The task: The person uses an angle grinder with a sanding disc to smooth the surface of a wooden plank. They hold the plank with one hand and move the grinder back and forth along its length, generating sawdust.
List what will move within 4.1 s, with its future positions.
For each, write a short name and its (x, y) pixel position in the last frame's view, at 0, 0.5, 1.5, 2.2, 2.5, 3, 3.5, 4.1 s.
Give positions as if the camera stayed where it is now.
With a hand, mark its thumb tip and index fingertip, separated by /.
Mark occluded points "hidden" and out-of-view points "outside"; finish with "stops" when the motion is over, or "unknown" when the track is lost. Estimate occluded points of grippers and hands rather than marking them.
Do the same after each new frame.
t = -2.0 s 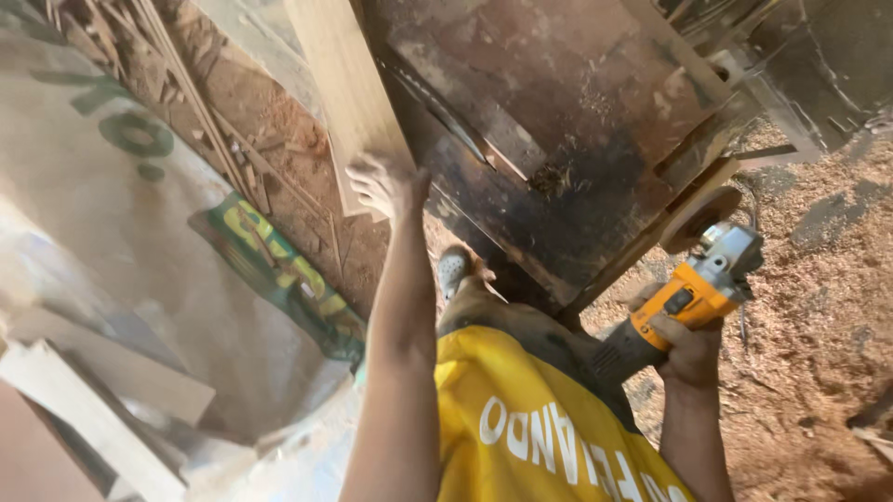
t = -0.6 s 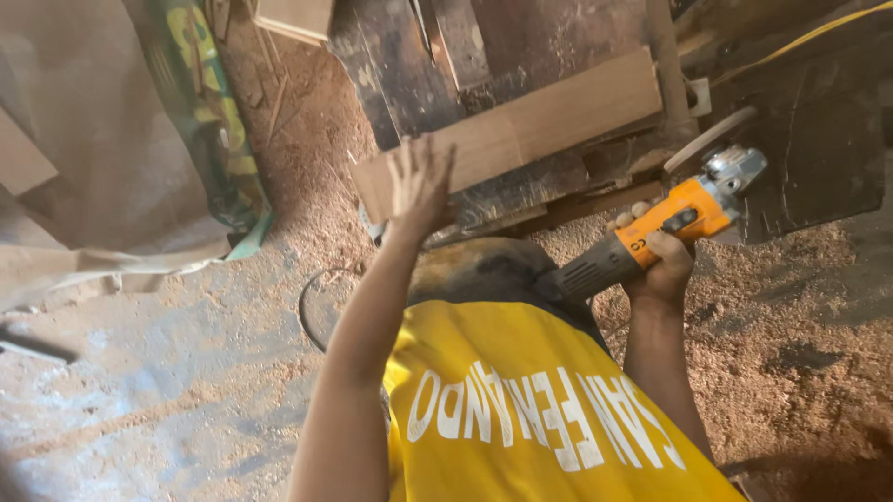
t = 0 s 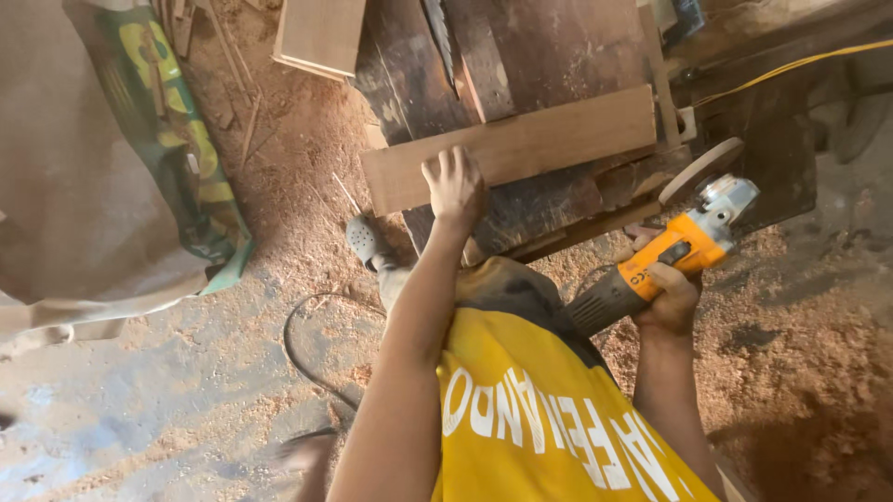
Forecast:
orange angle grinder: (673, 254) (667, 239) (640, 193) (565, 190) (545, 180) (679, 142) (598, 173) (635, 172)
long wooden plank: (511, 148) (526, 160) (513, 180) (511, 160) (516, 151) (544, 149) (539, 152) (545, 136)
left hand: (478, 179)/(467, 150) (476, 210)/(453, 147) (639, 286)/(601, 249) (458, 189)/(424, 163) (453, 181)/(423, 156) (459, 185)/(435, 163) (456, 182)/(436, 158) (451, 182)/(438, 158)
right hand: (658, 266)/(655, 226) (659, 258)/(657, 209) (648, 197)/(669, 163) (553, 214)/(580, 157) (544, 199)/(564, 135) (659, 157)/(705, 108) (583, 194)/(618, 139) (618, 190)/(658, 136)

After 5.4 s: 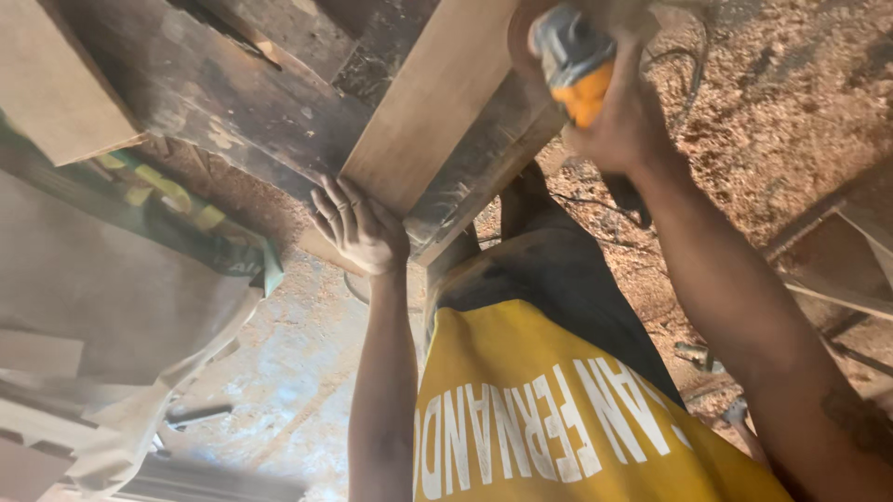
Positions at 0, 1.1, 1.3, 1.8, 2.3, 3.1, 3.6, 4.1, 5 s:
orange angle grinder: (586, 92) (570, 41) (501, 101) (521, 57) (559, 6) outside (481, 117) (532, 114) (592, 4)
long wooden plank: (435, 86) (426, 103) (421, 103) (405, 119) (406, 108) (409, 107) (401, 112) (406, 97) (412, 85)
left hand: (361, 201)/(334, 176) (360, 207)/(343, 181) (358, 207)/(339, 179) (346, 212)/(342, 192) (345, 220)/(335, 195) (344, 218)/(339, 194) (339, 219)/(332, 193) stops
right hand: (565, 128)/(606, 38) (546, 78)/outside (496, 129)/(521, 38) (511, 94)/outside (542, 39)/outside (563, 10)/outside (484, 148)/(491, 63) (521, 144)/(546, 65) (572, 35)/outside

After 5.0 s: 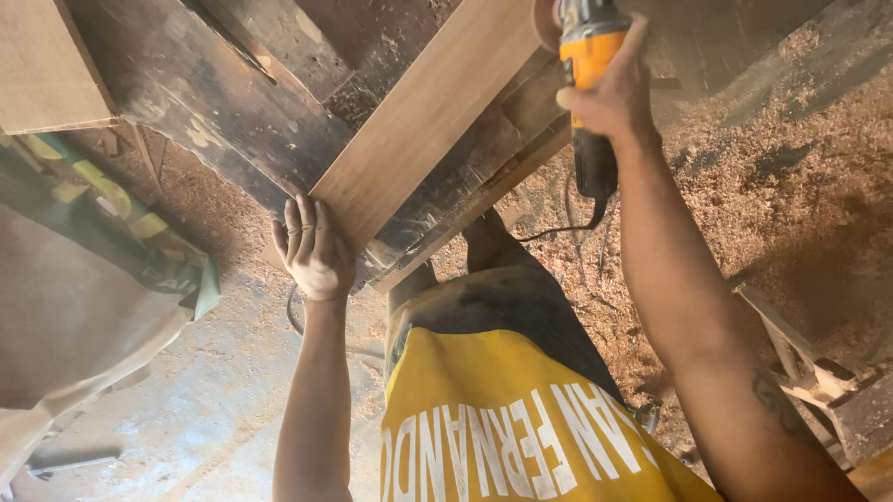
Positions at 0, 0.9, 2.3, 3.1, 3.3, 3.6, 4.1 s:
orange angle grinder: (592, 67) (575, 16) outside (446, 148) (492, 80) (542, 16) (433, 153)
long wooden plank: (426, 109) (412, 84) (399, 93) (389, 100) (394, 105) (395, 102) (387, 100)
left hand: (323, 224)/(319, 199) (319, 226)/(308, 199) (320, 233)/(307, 204) (320, 240)/(307, 213) stops
right hand: (570, 89)/(627, 13) (564, 54)/outside (512, 43)/outside (457, 176)/(450, 91) (492, 114)/(503, 19) (527, 46)/outside (441, 180)/(431, 99)

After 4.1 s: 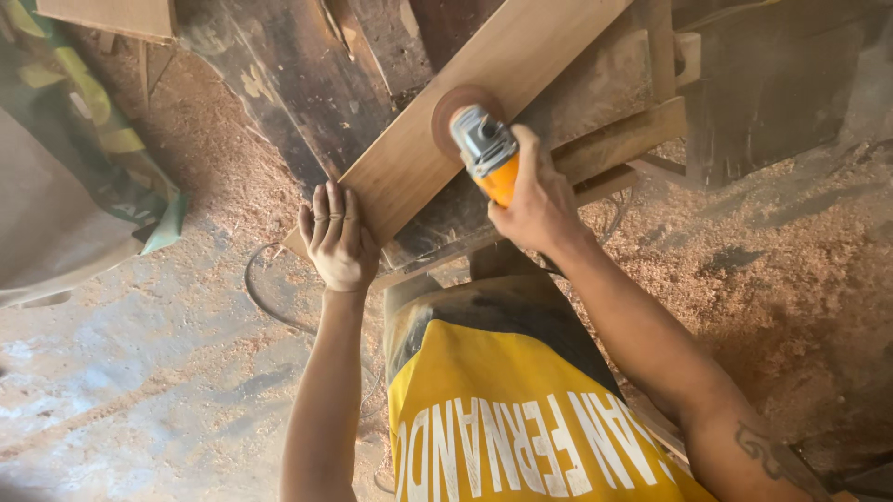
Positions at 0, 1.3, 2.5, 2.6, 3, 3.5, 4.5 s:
orange angle grinder: (497, 173) (624, 28) (702, 193) (705, 190) (694, 199) (676, 217) (576, 185)
long wooden plank: (460, 106) (471, 94) (358, 72) (373, 150) (456, 164) (438, 142) (458, 138)
left hand: (347, 220)/(347, 188) (348, 219)/(345, 187) (460, 84)/(359, 108) (441, 115)/(400, 136) (441, 157)/(441, 163) (395, 202)/(340, 111) (424, 189)/(372, 121)
right hand: (493, 199)/(516, 125) (601, 57)/outside (689, 196)/(734, 172) (690, 194)/(745, 166) (673, 203)/(726, 166) (654, 219)/(721, 184) (554, 200)/(612, 155)

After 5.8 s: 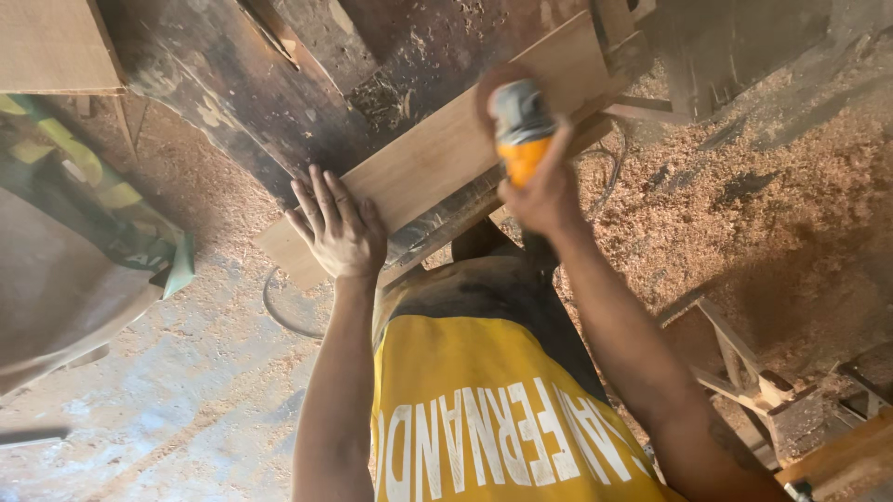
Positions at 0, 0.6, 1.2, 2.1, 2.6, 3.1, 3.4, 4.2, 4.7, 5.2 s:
orange angle grinder: (523, 151) (598, 96) (464, 182) (605, 109) (514, 157) (545, 108) (600, 68) (541, 101) (562, 53) (569, 25)
long wooden plank: (440, 153) (449, 148) (430, 156) (458, 130) (422, 127) (417, 115) (419, 109) (421, 106) (428, 101) (430, 106)
left hand: (363, 197)/(325, 171) (361, 199)/(334, 173) (335, 205)/(322, 180) (324, 212)/(315, 187) (317, 214)/(305, 189) (351, 217)/(296, 194) (373, 223)/(297, 194) (371, 222)/(299, 199) stops
right hand: (511, 178)/(552, 114) (580, 119)/(631, 59) (461, 205)/(482, 136) (586, 131)/(666, 76) (501, 181)/(545, 117) (530, 140)/(581, 64) (580, 93)/(652, 26) (530, 130)/(569, 50) (547, 96)/(597, 4) (553, 67)/outside

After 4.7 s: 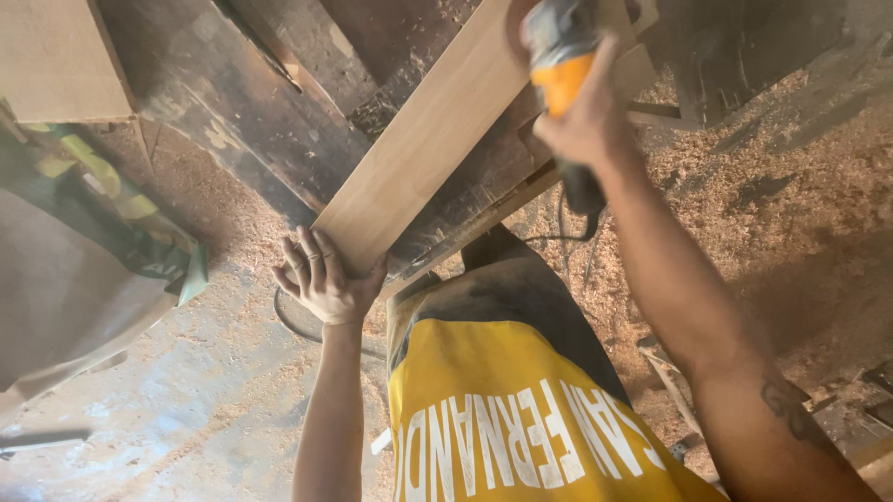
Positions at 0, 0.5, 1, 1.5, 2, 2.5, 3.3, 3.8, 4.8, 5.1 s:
orange angle grinder: (564, 81) (569, 55) (499, 126) (571, 65) (584, 52) (553, 111) (461, 207) (404, 255) (605, 82) (468, 175)
left hand: (385, 250)/(313, 230) (384, 252)/(312, 231) (382, 253)/(314, 233) (381, 255)/(313, 234) (377, 253)/(308, 236) (379, 249)/(309, 228) (310, 246)/(304, 222) (286, 253)/(285, 231) (296, 253)/(291, 236) (252, 259)/(286, 229)
right hand: (549, 122)/(597, 35) (555, 94)/outside (504, 161)/(522, 68) (556, 110)/(609, 12) (565, 90)/outside (549, 156)/(576, 65) (467, 235)/(469, 162) (429, 278)/(402, 218) (582, 107)/(639, 29) (473, 202)/(474, 129)

